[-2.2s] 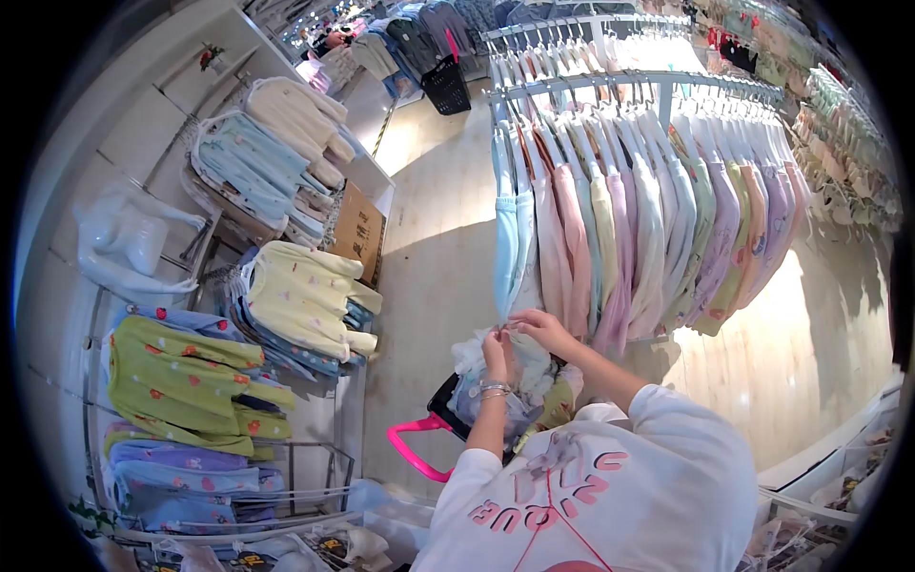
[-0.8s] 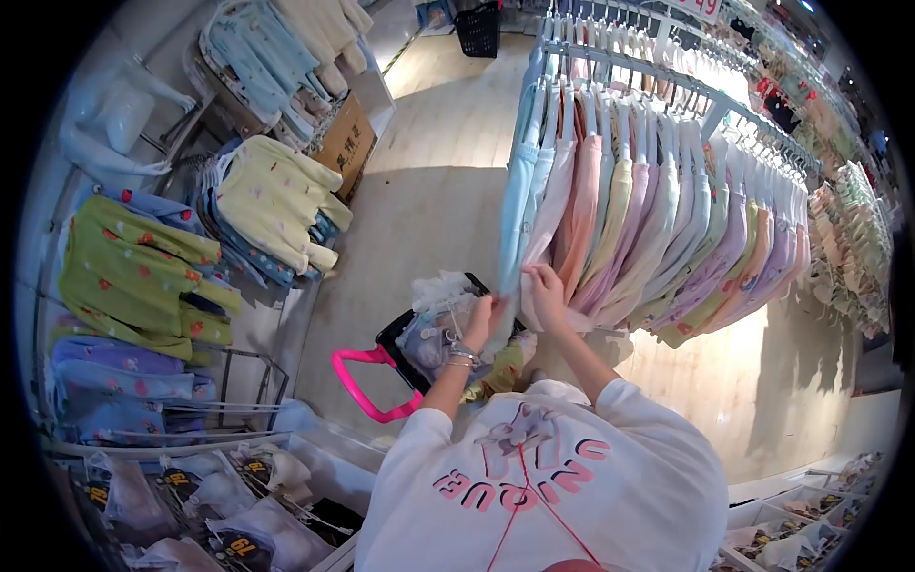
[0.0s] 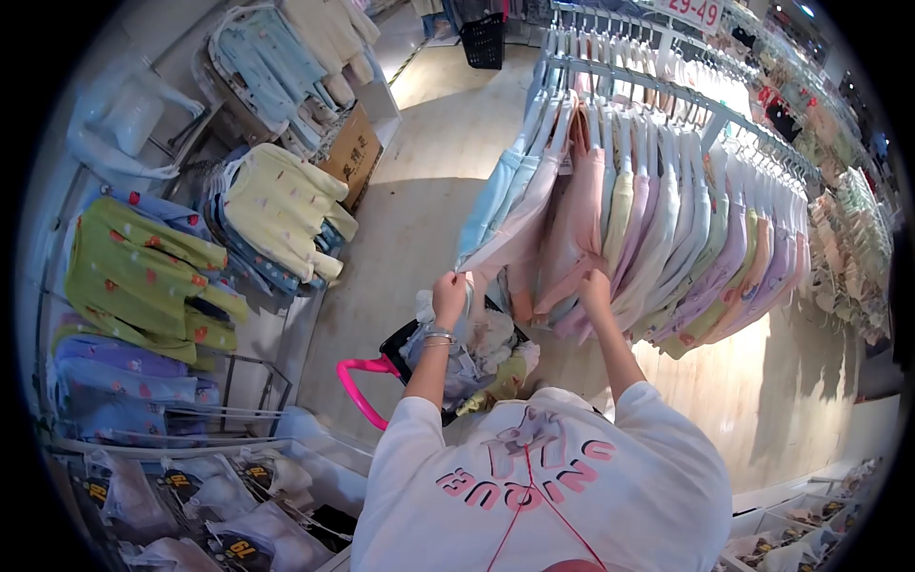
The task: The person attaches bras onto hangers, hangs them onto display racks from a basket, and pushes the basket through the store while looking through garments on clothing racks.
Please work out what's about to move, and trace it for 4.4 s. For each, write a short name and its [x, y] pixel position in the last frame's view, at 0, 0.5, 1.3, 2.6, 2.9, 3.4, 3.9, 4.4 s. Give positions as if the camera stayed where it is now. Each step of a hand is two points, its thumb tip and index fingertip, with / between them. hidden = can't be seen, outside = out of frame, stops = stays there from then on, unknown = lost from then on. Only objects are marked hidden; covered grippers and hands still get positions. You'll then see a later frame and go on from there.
pale pinkish-white pajama top: [518, 229] [532, 235] [536, 209] [539, 193] stops
salmon pink pajama top: [576, 229] [576, 234] [537, 238] [546, 213] [550, 215] stops
pale blue pajama top: [606, 207] [606, 207] [587, 240] [562, 232] [568, 221] [582, 202] [587, 199] [589, 199]
yellow-green pajama top: [619, 222] [619, 222] [619, 222] [602, 235] [604, 225] [596, 211] stops
lilac pink pajama top: [632, 229] [632, 229] [632, 229] [632, 229] [637, 232] [618, 223] [610, 235] [616, 235]
mauve pink pajama top: hidden hidden hidden [657, 226] [657, 226] [657, 226] [642, 239] [671, 251]
left hand: [463, 270]/[459, 284] [492, 293]/[488, 301] [500, 273]/[491, 276] [518, 282]/[504, 271] [522, 283]/[508, 271] [547, 281]/[539, 276] [539, 277]/[529, 279] [542, 279]/[530, 277]
right hand: [584, 276]/[588, 279] [575, 280]/[573, 272] [584, 268]/[595, 250] [622, 283]/[626, 269] [591, 286]/[590, 273] [554, 285]/[550, 278] [601, 281]/[607, 265] [661, 297]/[654, 294]

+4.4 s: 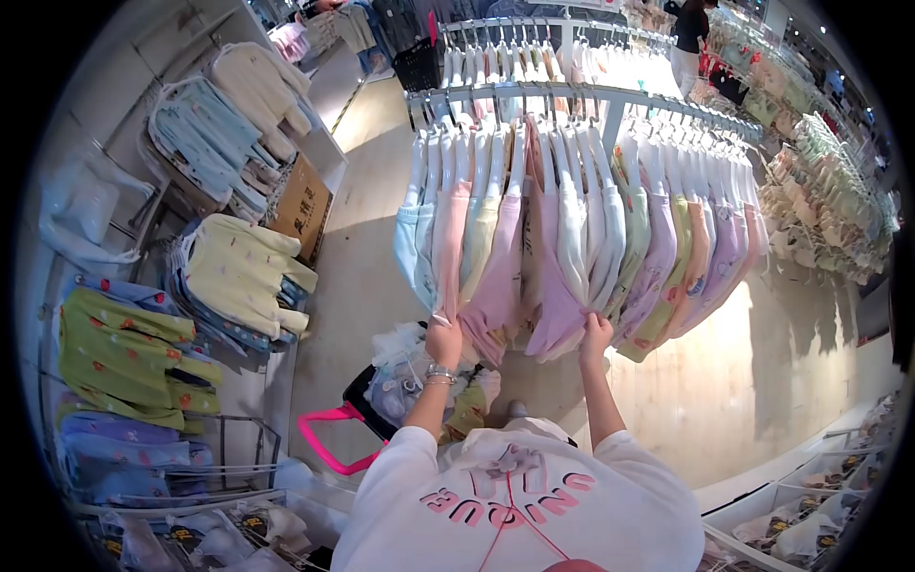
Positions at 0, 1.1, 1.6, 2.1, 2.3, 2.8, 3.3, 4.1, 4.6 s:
pale pinkish-white pajama top: [440, 236] [443, 236] [442, 235] [453, 240] [456, 234] [449, 237] [449, 236] [446, 281] [446, 281]
salmon pink pajama top: [453, 249] [458, 248] [455, 250] [469, 249] [471, 249] [462, 249] [465, 254] [466, 288] [466, 288]
pale blue pajama top: [470, 236] [475, 239] [474, 236] [484, 240] [483, 237] [478, 231] [479, 230] [479, 279] [479, 279]
yellow-green pajama top: [480, 249] [486, 247] [484, 243] [496, 246] [494, 243] [488, 241] [490, 242] [488, 284] [488, 284]
lilac pink pajama top: [496, 272] [503, 270] [496, 271] [511, 256] [511, 239] [506, 239] [510, 239] [506, 304] [506, 304]
mauve pink pajama top: [553, 279] [518, 254] [510, 250] [524, 248] [524, 235] [520, 234] [523, 232] [522, 309] [522, 309]
white printed pajama top: [572, 243] [566, 254] [562, 247] [542, 256] [527, 258] [519, 275] [523, 274] [544, 303] [544, 303]
left hand: [457, 318]/[446, 317] [463, 323]/[456, 327] [457, 321]/[450, 329] [482, 323]/[471, 320] [503, 319]/[497, 314] [479, 314]/[472, 317] [472, 329]/[468, 330] [293, 417]/[289, 420] [319, 426]/[324, 423]
right hand: [588, 313]/[580, 311] [585, 294]/[602, 277] [593, 291]/[608, 275] [523, 309]/[529, 305] [499, 306]/[499, 302] [586, 289]/[605, 266] [570, 325]/[589, 306] [404, 453]/[406, 445] [362, 477]/[372, 466]

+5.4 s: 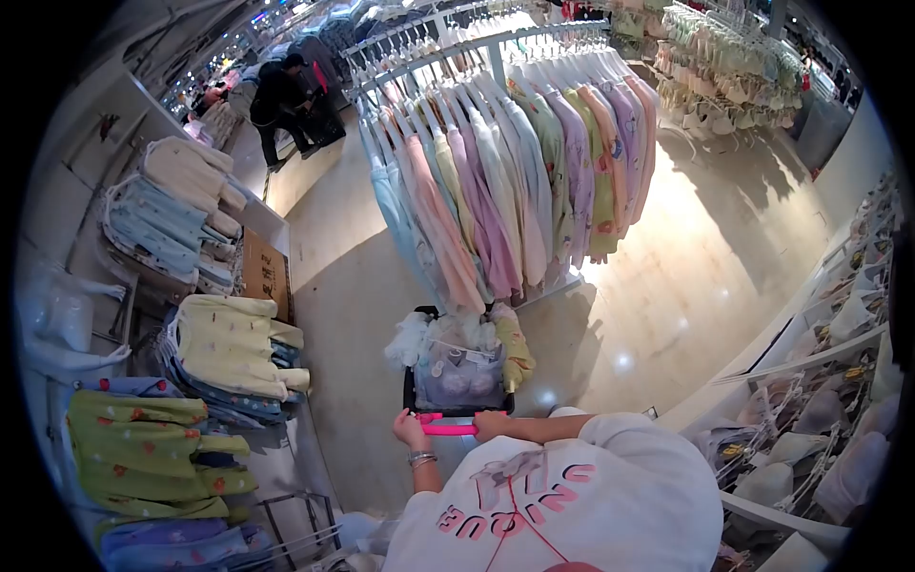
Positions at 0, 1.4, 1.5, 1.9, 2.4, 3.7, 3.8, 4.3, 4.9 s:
black wheeled basket of bras with pink handle: [459, 369] [479, 363] [489, 362] [527, 364] [559, 358] [665, 328] [675, 324] [729, 292] [740, 249]
left hand: [406, 415]/[407, 408] [407, 362]/[409, 360] [414, 351]/[417, 349] [453, 319]/[456, 317] [494, 302]/[494, 303] [579, 280]/[582, 279] [590, 279]/[593, 279] [674, 278]/[674, 280] [711, 272]/[707, 277]
right hand: [478, 434]/[477, 431] [436, 424]/[443, 414] [437, 414]/[446, 404] [458, 387]/[468, 380] [488, 374]/[500, 363] [588, 345]/[596, 334] [603, 343]/[610, 333] [681, 335]/[686, 333] [706, 308]/[714, 321]

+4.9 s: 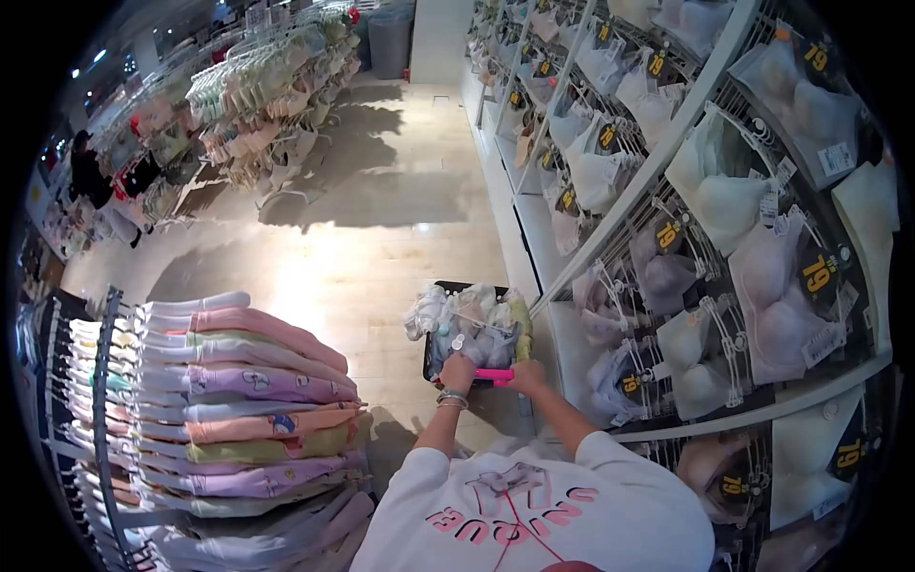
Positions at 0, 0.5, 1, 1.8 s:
black wheeled basket of bras with pink handle: [475, 330] [479, 300] [495, 245] [480, 197]
left hand: [464, 356]/[464, 358] [468, 328]/[468, 331] [469, 271]/[468, 277] [471, 224]/[472, 233]
right hand: [498, 383]/[514, 377] [505, 344]/[516, 344] [506, 282]/[515, 282] [502, 230]/[508, 230]

